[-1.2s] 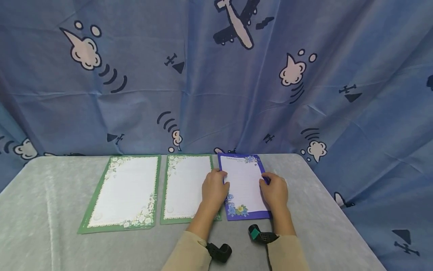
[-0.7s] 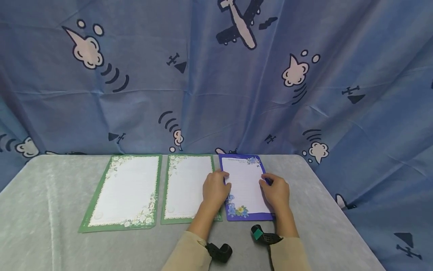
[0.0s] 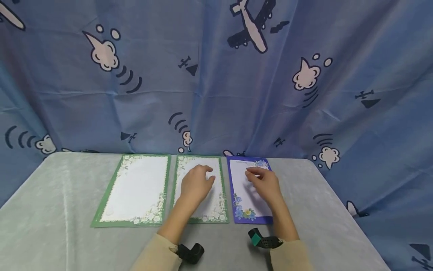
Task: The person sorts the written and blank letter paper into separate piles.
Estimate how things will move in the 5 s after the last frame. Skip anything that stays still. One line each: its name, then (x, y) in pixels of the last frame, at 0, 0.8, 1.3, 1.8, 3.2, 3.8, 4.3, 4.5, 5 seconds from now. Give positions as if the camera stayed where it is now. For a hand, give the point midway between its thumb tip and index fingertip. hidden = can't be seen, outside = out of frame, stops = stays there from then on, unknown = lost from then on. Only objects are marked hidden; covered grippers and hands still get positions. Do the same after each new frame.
green-bordered floral letter paper: (199, 187) (201, 188) (199, 187) (197, 185) (159, 164) (142, 174) (140, 183) (139, 185) (138, 189)
left hand: (221, 173) (188, 180) (189, 181) (185, 175) (140, 152) (126, 161) (126, 171) (126, 174) (125, 177)
right hand: (255, 170) (229, 180) (227, 183) (226, 180) (195, 160) (178, 167) (172, 179) (172, 181) (171, 184)

